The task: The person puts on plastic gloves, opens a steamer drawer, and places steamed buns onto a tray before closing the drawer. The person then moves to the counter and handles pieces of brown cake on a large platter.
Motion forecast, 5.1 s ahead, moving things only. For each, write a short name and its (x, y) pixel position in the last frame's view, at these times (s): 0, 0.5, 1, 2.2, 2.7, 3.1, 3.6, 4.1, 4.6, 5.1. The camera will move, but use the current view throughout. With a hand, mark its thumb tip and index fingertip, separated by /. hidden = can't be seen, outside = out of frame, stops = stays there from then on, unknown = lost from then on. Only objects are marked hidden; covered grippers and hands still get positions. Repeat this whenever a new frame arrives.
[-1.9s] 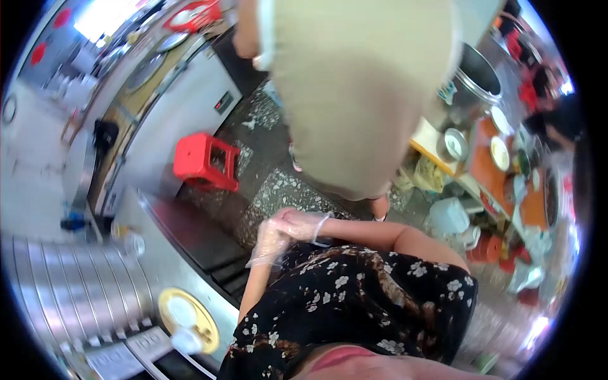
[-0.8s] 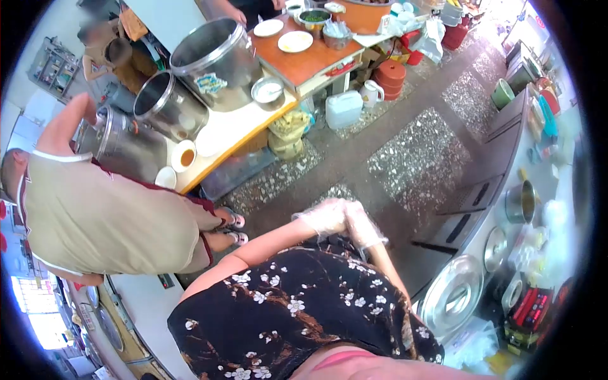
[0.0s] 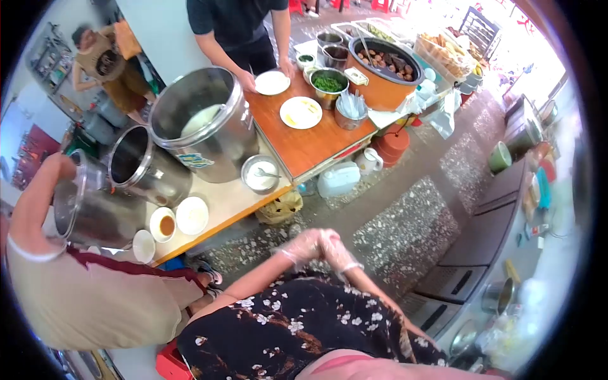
white bowl of tofu pudding: (301, 112) (301, 112) (298, 106) (265, 73) (280, 83) stops
large steel pot lid: (420, 375) (420, 375) (420, 375) (420, 375) (420, 375) (420, 375) (420, 379) (419, 369) (314, 283) (307, 156)
left hand: (329, 253)/(336, 241) (278, 174)/(276, 167) (290, 154)/(286, 150) (297, 153)/(290, 155) (307, 176)/(297, 176) (321, 265)/(310, 265) (416, 363)/(414, 365) (430, 343)/(430, 345) (364, 319)/(362, 315) (303, 248)/(289, 224)
right hand: (319, 238)/(318, 232) (321, 132)/(315, 136) (313, 120)/(311, 118) (271, 90)/(268, 90) (277, 102)/(275, 104) (251, 133)/(250, 138) (221, 208)/(225, 212) (248, 257)/(248, 255) (290, 240)/(288, 251) (383, 111)/(369, 118)

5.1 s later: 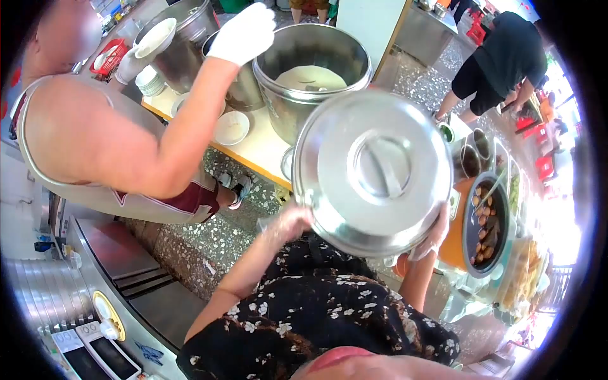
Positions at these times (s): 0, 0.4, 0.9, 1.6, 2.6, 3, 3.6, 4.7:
large steel pot lid: (372, 173) (319, 67) (304, 63) (285, 55) (285, 55) (285, 55) (285, 55) hidden
left hand: (310, 218)/(317, 195) (278, 90)/(284, 99) (277, 87)/(276, 103) (382, 247)/(380, 243) (426, 277)/(418, 279) (462, 285)/(456, 283) (499, 302)/(498, 298) (543, 269)/(542, 267)
right hand: (447, 202)/(434, 196) (387, 69)/(381, 77) (373, 67)/(381, 72) (355, 239)/(348, 235) (406, 254)/(393, 271) (456, 259)/(447, 262) (506, 288)/(503, 284) (537, 288)/(537, 287)

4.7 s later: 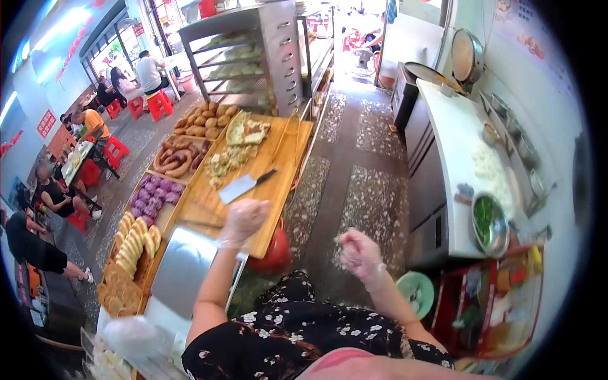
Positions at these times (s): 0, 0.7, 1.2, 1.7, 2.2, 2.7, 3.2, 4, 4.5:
white rectangular tray: hidden hidden hidden hidden (328, 4) (336, 14) (330, 14) (340, 27) (353, 27)
steel steamer drawer: (285, 43) (285, 43) (285, 43) (285, 43) hidden hidden hidden (284, 44) (299, 54)
pleated steamed bun with green filling: hidden hidden hidden hidden (318, 11) (304, 33) (325, 6) (335, 24) (348, 25)
left hand: (267, 203)/(257, 214) (310, 27)/(311, 27) unknown
right hand: (352, 230)/(344, 242) (349, 85)/(347, 86) unknown

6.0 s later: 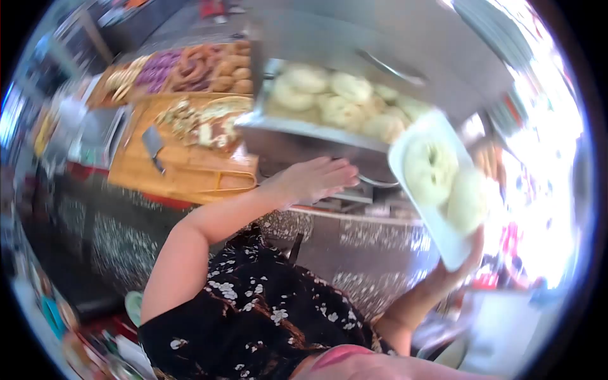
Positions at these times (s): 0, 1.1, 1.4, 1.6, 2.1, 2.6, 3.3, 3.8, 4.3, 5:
white rectangular tray: (439, 188) (79, 163) (48, 179) (40, 180) (53, 130) (78, 79) (87, 90) stops
pleated steamed bun with green filling: (429, 171) (79, 169) (47, 189) (39, 189) (54, 133) (77, 79) (89, 87) (89, 87) hidden hidden
round white steamed bun: (467, 199) (89, 152) (53, 172) (44, 174) (57, 125) (80, 75) (86, 91) stops
left hand: (336, 192)/(356, 175) (50, 185)/(49, 181) (36, 195)/(40, 191) (30, 195)/(32, 192) (35, 143)/(39, 143) (37, 140)/(39, 143) (45, 147)/(44, 149) stops
right hand: (472, 232)/(480, 218) (82, 147)/(87, 141) (52, 159)/(56, 158) (44, 158)/(46, 164) (54, 117)/(59, 120) (81, 79)/(84, 76) (83, 98)/(84, 100) (88, 86)/(88, 87) (58, 112)/(57, 113) (67, 126)/(66, 127)

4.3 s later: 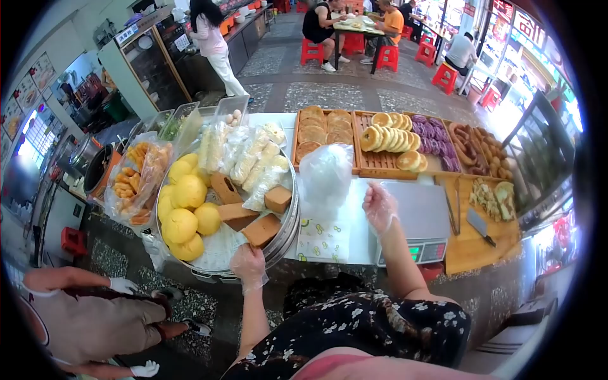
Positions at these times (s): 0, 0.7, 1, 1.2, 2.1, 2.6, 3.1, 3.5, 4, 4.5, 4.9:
left hand: (254, 246)/(250, 250) (251, 244)/(249, 250) (250, 243)/(248, 249) (248, 241)/(246, 249) (248, 240)/(247, 247) (247, 239)/(246, 247) (246, 244)/(243, 248) (240, 239)/(237, 245) (243, 241)/(238, 244) (246, 240)/(245, 246) (247, 241)/(245, 247)
right hand: (372, 183)/(371, 185) (386, 213)/(385, 215) (379, 223)/(377, 225) (364, 226)/(363, 228) (357, 235)/(356, 237) (361, 238)/(361, 240) (358, 239)/(359, 242) (360, 235)/(362, 240) (361, 236)/(362, 240) (358, 238)/(360, 242) (357, 240)/(358, 243)

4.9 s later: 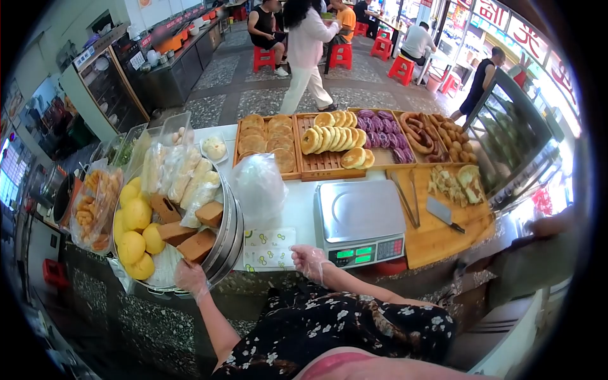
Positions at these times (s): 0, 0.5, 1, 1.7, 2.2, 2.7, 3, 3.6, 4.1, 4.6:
left hand: (187, 257)/(188, 263) (187, 256)/(188, 263) (187, 257)/(188, 264) (186, 257)/(188, 264) (186, 258)/(188, 264) (189, 260)/(191, 267) (196, 263)/(194, 268) (188, 268)/(190, 267) stops
right hand: (292, 248)/(294, 251) (291, 249)/(292, 251) (289, 248)/(291, 252) (289, 249)/(292, 253) (288, 249)/(290, 252) (284, 246)/(287, 250) (248, 233)/(249, 236) (210, 231)/(206, 240) (195, 231)/(196, 240) (194, 235)/(194, 243)

